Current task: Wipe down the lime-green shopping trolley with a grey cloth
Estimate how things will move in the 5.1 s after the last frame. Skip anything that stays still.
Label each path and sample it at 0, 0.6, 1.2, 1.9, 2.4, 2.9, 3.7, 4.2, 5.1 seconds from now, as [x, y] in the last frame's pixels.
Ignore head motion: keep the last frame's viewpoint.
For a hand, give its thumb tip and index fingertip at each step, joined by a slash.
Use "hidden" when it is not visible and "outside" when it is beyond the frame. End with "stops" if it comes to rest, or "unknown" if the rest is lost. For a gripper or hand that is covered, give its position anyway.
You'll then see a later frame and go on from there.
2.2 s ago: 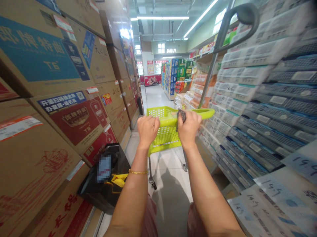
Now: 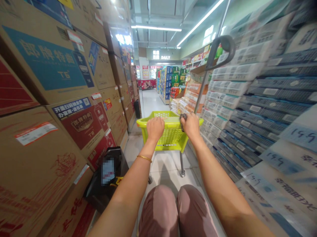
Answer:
lime-green shopping trolley: [168, 132] [168, 133] [168, 133] [167, 132] [165, 132] [165, 133] [161, 135] [163, 134] [164, 135]
grey cloth: [183, 118] [169, 120] [169, 120] [181, 119] [170, 119] [180, 119] [179, 122] stops
left hand: [161, 119]/[161, 122] [162, 119]/[161, 122] [162, 119]/[161, 122] [161, 119]/[160, 122] [159, 119]/[158, 123] [154, 119]/[154, 123] [172, 120]/[170, 124] stops
right hand: [182, 118]/[182, 118] [169, 120]/[169, 120] [170, 119]/[170, 119] [181, 119]/[181, 119] [169, 121]/[170, 120] [181, 120]/[182, 121] [180, 123]/[181, 123] stops

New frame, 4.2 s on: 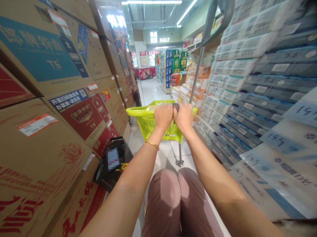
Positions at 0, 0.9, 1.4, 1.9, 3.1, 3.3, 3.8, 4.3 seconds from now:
grey cloth: [176, 107] [177, 108] [187, 107] [174, 109] [188, 105] [192, 105] [185, 109] [180, 112]
left hand: [172, 107]/[171, 111] [170, 107]/[169, 111] [169, 106]/[168, 111] [169, 107]/[168, 111] [171, 107]/[170, 111] [171, 107]/[170, 111] [164, 108]/[165, 111] [173, 110]/[172, 116]
right hand: [177, 107]/[178, 109] [177, 108]/[178, 109] [187, 109]/[188, 108] [173, 109]/[174, 110] [188, 106]/[189, 107] [189, 107]/[190, 108] [185, 110]/[185, 111] [176, 112]/[177, 117]

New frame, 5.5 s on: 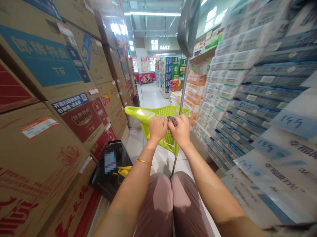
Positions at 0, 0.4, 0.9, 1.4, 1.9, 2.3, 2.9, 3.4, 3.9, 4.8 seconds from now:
lime-green shopping trolley: [161, 128] [163, 128] [163, 129] [166, 129] [166, 128] [165, 129] [164, 129] [170, 127] [176, 126] [181, 125]
grey cloth: [172, 121] [181, 120] [168, 123] [179, 121] [167, 122] [175, 121] [170, 120] [166, 119] [164, 121] [164, 122]
left hand: [166, 118]/[165, 126] [165, 119]/[165, 126] [162, 118]/[161, 126] [162, 118]/[162, 126] [161, 118]/[159, 126] [160, 118]/[159, 126] [160, 118]/[158, 126] [154, 117]/[151, 124] [162, 117]/[160, 122] [160, 117]/[158, 122]
right hand: [170, 120]/[169, 122] [179, 118]/[178, 122] [165, 123]/[165, 121] [177, 118]/[176, 122] [164, 121]/[163, 121] [174, 119]/[173, 123] [169, 119]/[168, 121] [165, 118]/[164, 122] [162, 119]/[162, 119] [163, 123]/[163, 119]

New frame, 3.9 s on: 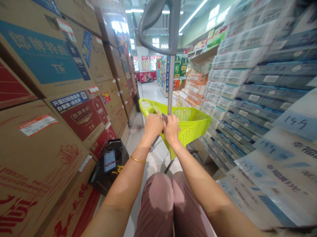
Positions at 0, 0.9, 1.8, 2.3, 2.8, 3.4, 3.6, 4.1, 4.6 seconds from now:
grey cloth: [165, 120] [165, 121] [164, 122] [164, 123] [176, 101] [166, 110] [167, 108] [164, 89] [166, 98]
left hand: [162, 116]/[161, 121] [161, 116]/[159, 121] [167, 119]/[164, 115] [161, 116]/[162, 113] [159, 107]/[159, 110] [160, 104]/[162, 110] [160, 103]/[162, 109] [158, 82]/[161, 80] [158, 83]/[160, 80]
right hand: [163, 118]/[163, 118] [164, 123]/[163, 118] [179, 119]/[180, 120] [160, 128]/[163, 116] [177, 102]/[180, 93] [164, 107]/[163, 106] [165, 103]/[165, 101] [162, 82]/[161, 83] [162, 91]/[162, 91]

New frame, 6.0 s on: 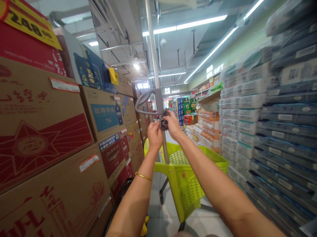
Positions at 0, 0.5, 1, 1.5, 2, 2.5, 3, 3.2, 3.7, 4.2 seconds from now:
lime-green shopping trolley: [186, 169] [187, 170] [186, 171] [186, 169] [187, 169] [189, 166] [190, 167] [192, 167] [195, 168] [194, 169]
grey cloth: [165, 121] [168, 135] [168, 123] [172, 145] [171, 143] [175, 160] [176, 161] [176, 160] [173, 161] [174, 164]
left hand: [159, 127]/[163, 123] [161, 133]/[162, 122] [163, 138]/[167, 132] [165, 144]/[166, 133] [165, 152]/[169, 145] [168, 153]/[167, 147] [171, 158]/[169, 162] [172, 158]/[170, 162] [169, 157]/[168, 160] [168, 158]/[168, 160]
right hand: [163, 115]/[163, 111] [166, 132]/[164, 133] [166, 119]/[166, 118] [169, 141]/[168, 144] [170, 139]/[168, 138] [172, 158]/[171, 157] [174, 161]/[173, 157] [174, 161]/[173, 156] [173, 166]/[171, 159] [177, 168]/[172, 163]

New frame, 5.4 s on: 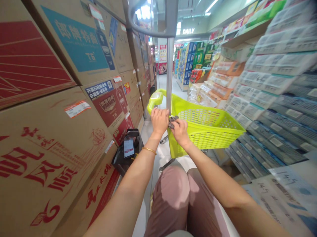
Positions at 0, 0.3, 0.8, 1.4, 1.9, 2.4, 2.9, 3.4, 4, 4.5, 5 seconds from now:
lime-green shopping trolley: [193, 126] [193, 127] [192, 126] [193, 126] [194, 124] [190, 121] stops
grey cloth: [173, 121] [173, 118] [171, 124] [170, 120] [173, 114] [171, 122] [170, 121] [172, 128] [171, 120] [172, 127] [171, 121]
left hand: [169, 111]/[168, 114] [169, 112]/[168, 114] [168, 112]/[168, 114] [167, 111]/[166, 112] [164, 123]/[156, 119] [164, 124]/[167, 128] stops
right hand: [173, 127]/[170, 124] [173, 122]/[171, 119] [172, 130]/[169, 126] [171, 125]/[168, 122] [173, 121]/[170, 117] [170, 129]/[169, 125] [168, 126]/[167, 122] [170, 132]/[168, 130] [167, 124]/[167, 119] [170, 131]/[169, 129] [168, 125]/[168, 122]

